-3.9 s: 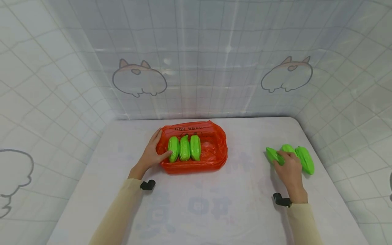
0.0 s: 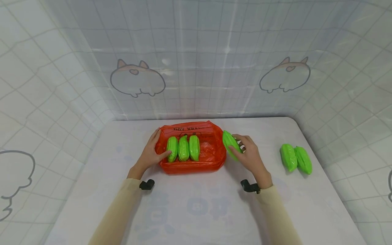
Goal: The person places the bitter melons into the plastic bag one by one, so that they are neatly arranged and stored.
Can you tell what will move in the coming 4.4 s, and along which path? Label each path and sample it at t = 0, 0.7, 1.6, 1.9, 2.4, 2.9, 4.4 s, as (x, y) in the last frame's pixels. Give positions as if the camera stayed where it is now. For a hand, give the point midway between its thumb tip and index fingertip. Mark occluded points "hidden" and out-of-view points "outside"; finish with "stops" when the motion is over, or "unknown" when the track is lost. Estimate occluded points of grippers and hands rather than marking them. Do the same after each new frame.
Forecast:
green bitter melon: (231, 145) (218, 140) (207, 140) (205, 140) (205, 142) (204, 144) (204, 145)
right hand: (226, 142) (213, 137) (201, 135) (199, 135) (199, 136) (200, 137) (197, 142)

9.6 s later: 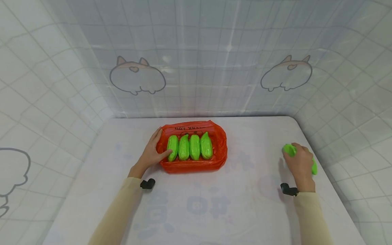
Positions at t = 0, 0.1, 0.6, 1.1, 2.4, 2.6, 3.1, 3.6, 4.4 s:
green bitter melon: (290, 153) (290, 153) (291, 153) (289, 152) (274, 146) (270, 144) (261, 140) (251, 136) (238, 133)
right hand: (286, 149) (286, 150) (288, 153) (288, 154) (271, 146) (268, 145) (259, 140) (248, 135) (235, 131)

